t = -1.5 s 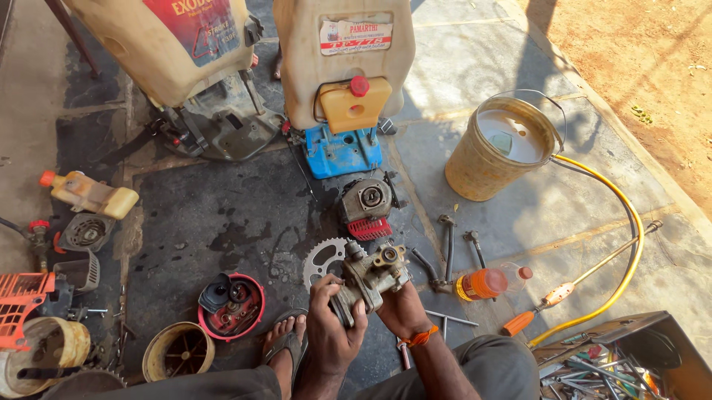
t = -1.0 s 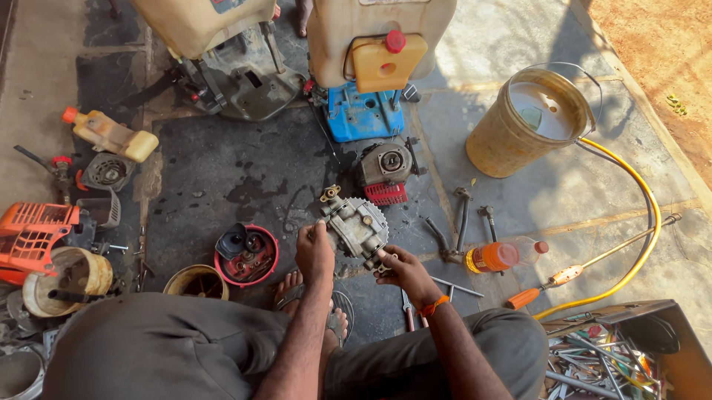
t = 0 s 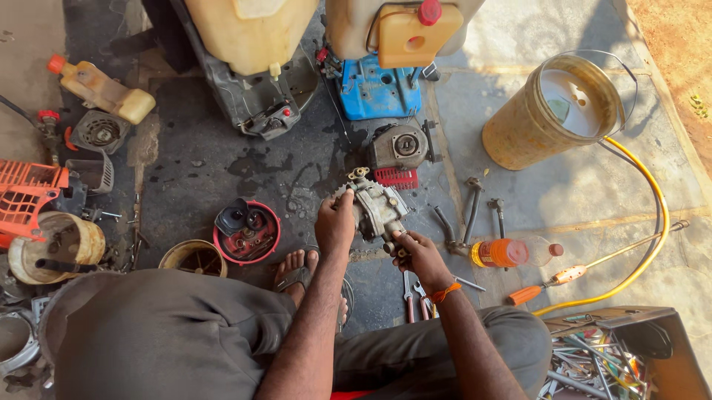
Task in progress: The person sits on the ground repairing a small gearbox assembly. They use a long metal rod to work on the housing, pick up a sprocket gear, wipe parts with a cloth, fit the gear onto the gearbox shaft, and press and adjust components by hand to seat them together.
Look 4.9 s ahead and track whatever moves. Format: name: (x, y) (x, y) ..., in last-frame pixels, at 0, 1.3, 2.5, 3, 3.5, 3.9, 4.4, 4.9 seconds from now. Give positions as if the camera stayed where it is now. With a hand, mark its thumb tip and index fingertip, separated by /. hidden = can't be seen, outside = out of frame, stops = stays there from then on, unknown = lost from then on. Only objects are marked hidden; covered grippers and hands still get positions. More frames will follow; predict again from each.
grey metal gearbox with orange cap: (377, 209) (369, 210) (378, 210) (376, 209) (373, 210) (369, 208) (381, 220) (356, 209)
small brass and metal end fitting: (397, 250) (392, 288) stops
small brass and metal end fitting: (358, 177) (350, 178) (356, 179) (355, 178) (353, 178) (340, 186) (350, 208) (317, 198)
left hand: (349, 190)/(345, 201) (337, 194)/(335, 206) (345, 198)/(341, 210) (344, 198)/(339, 209) (341, 195)/(338, 207) (339, 202)/(335, 213) (366, 230)/(360, 242) (332, 210)/(331, 223)
right hand: (398, 232)/(392, 241) (380, 275)/(386, 280) (406, 241)/(400, 243) (392, 243)/(401, 238) (400, 234)/(389, 249) (394, 252)/(384, 255) (391, 227)/(377, 233) (344, 218)/(348, 215)

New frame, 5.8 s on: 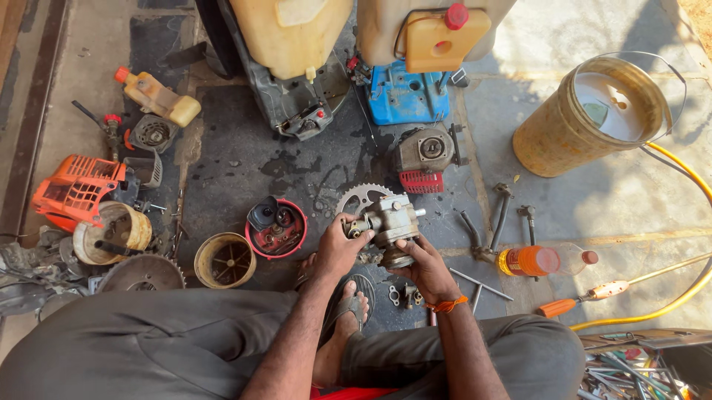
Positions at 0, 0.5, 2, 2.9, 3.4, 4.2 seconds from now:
grey metal gearbox with orange cap: (393, 226) (392, 220) (386, 204) stops
small brass and metal end fitting: (355, 228) (319, 228) (323, 230) (391, 290) (398, 275) (452, 239)
left hand: (372, 229)/(360, 221) (336, 220)/(330, 221) (337, 218)/(332, 229) (393, 269)/(391, 278) (414, 264)/(398, 268) (401, 271)/(387, 278)
right hand: (401, 241)/(395, 230) (406, 232)/(398, 219) (401, 210)/(400, 205) (399, 282)/(396, 274) (407, 272)/(405, 266) (442, 240)/(460, 232)

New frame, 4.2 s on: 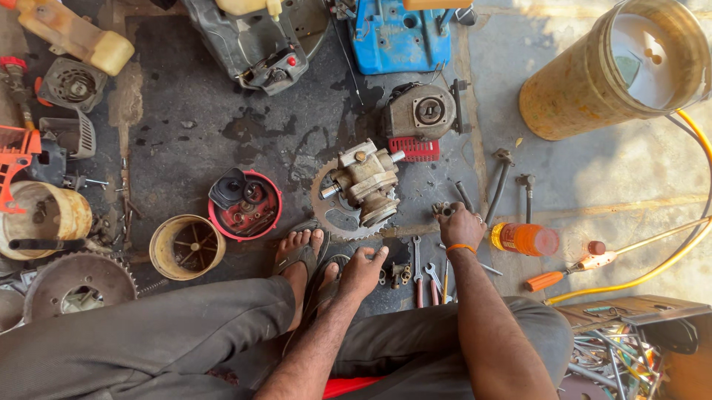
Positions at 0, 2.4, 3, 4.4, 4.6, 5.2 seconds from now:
reddish-brown cloth rag: hidden (225, 376) (379, 243) (442, 255) (425, 263) (436, 261)
left hand: (387, 246)/(372, 249) (224, 362)/(197, 370) (352, 248)/(372, 226) (386, 264)/(397, 249) (389, 252)/(386, 248) (409, 283)/(405, 266)

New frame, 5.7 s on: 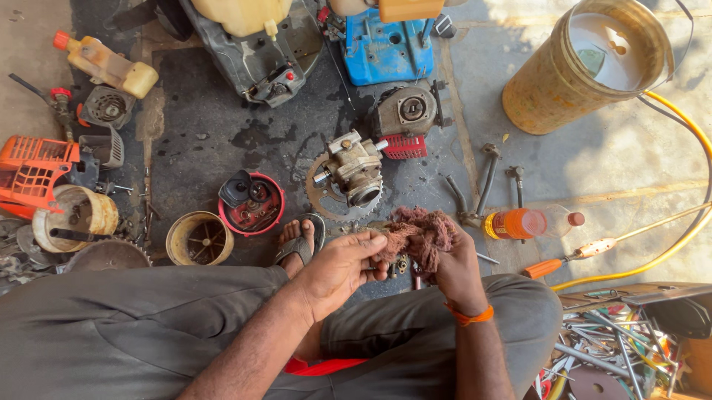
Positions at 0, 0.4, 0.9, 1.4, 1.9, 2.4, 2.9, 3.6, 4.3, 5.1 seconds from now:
grey metal gearbox with orange cap: (354, 167) (354, 167) (354, 167) (354, 167) (355, 161) (385, 211) (366, 234) (356, 246) (359, 258) (361, 269)
reddish-brown cloth rag: (416, 237) (404, 244) (404, 231) (453, 235) (427, 252) (435, 224) (430, 271) (422, 305) (398, 305) (435, 288)
left hand: (382, 244)/(390, 250) (380, 237)/(364, 243) (392, 245)/(378, 204) (354, 201)/(360, 213) (357, 168)/(348, 173) (357, 220)/(355, 222) (333, 255)/(335, 246) (322, 268)/(326, 250) (292, 273)/(317, 235) (274, 216)/(324, 219)
right hand: (415, 237)/(412, 219) (403, 246)/(403, 228) (408, 247)/(398, 218) (466, 223)/(447, 213) (442, 233)/(430, 233) (434, 226)/(440, 208) (442, 234)/(421, 236) (434, 284)/(417, 271) (426, 265)/(398, 247) (416, 290)/(406, 252)

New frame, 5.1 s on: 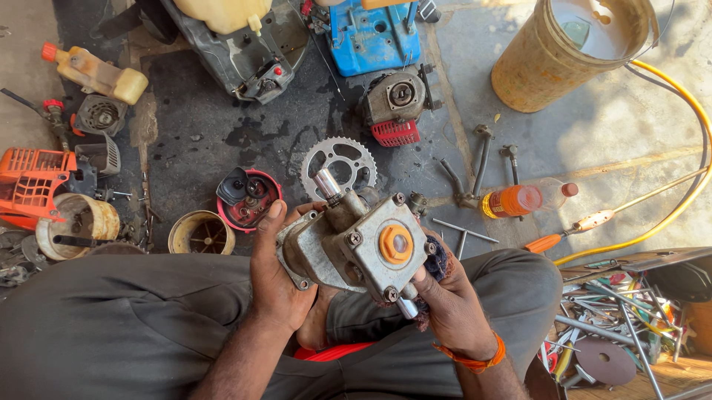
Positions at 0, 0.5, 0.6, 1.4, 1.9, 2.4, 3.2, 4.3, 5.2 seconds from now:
grey metal gearbox with orange cap: (358, 247) (347, 264) (340, 273) (332, 274) (334, 264) (327, 294) (323, 284) (332, 299) (292, 211)
reddish-brown cloth rag: (434, 264) (410, 263) (407, 265) (400, 256) (452, 231) (464, 230) (387, 262) (391, 238) (339, 202)
left hand: (270, 205)/(321, 206) (294, 201)/(324, 207) (296, 200)/(328, 208) (290, 189)/(324, 200) (352, 189)/(334, 195) (334, 175)/(355, 227) (360, 218)/(329, 217) (323, 204)/(355, 241) (246, 195)/(287, 194)
right hand: (415, 267)/(403, 232) (387, 293)/(383, 250) (379, 303)/(379, 255) (382, 304)/(375, 256) (461, 231)/(453, 186) (478, 229)/(460, 179) (387, 268)/(373, 251) (378, 236)/(352, 216) (301, 170)/(256, 151)

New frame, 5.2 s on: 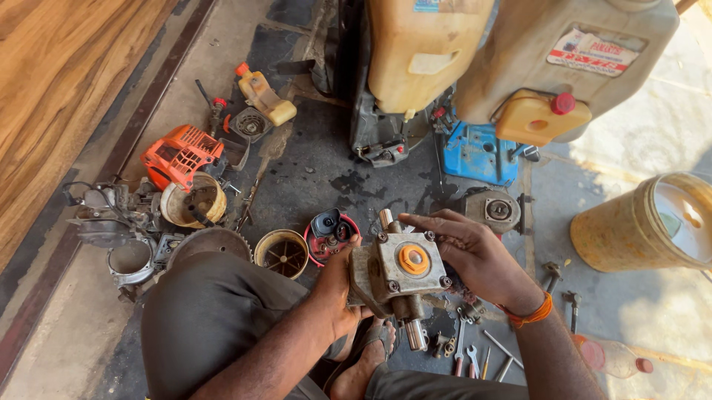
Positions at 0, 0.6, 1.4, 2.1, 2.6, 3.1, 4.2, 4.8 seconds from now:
grey metal gearbox with orange cap: (398, 272) (379, 240) (382, 151) (306, 119) (260, 100) (247, 108) (257, 109) (273, 114)
reddish-brown cloth rag: (458, 287) (431, 247) (412, 201) (395, 157) (347, 191) (322, 183) hidden (484, 302)
left hand: (352, 238)/(381, 252) (339, 245)/(368, 243) (311, 153)/(351, 166) (247, 125)/(279, 124) (199, 114)/(222, 107) (191, 126)/(209, 118) (203, 122)/(222, 110) (218, 119)/(232, 112)
right hand: (434, 245)/(405, 216) (401, 214)/(388, 205) (406, 146)/(391, 120) (388, 120)/(369, 103) (332, 166)/(322, 117) (311, 172)/(301, 114) (409, 296)/(413, 292) (478, 269)/(459, 272)

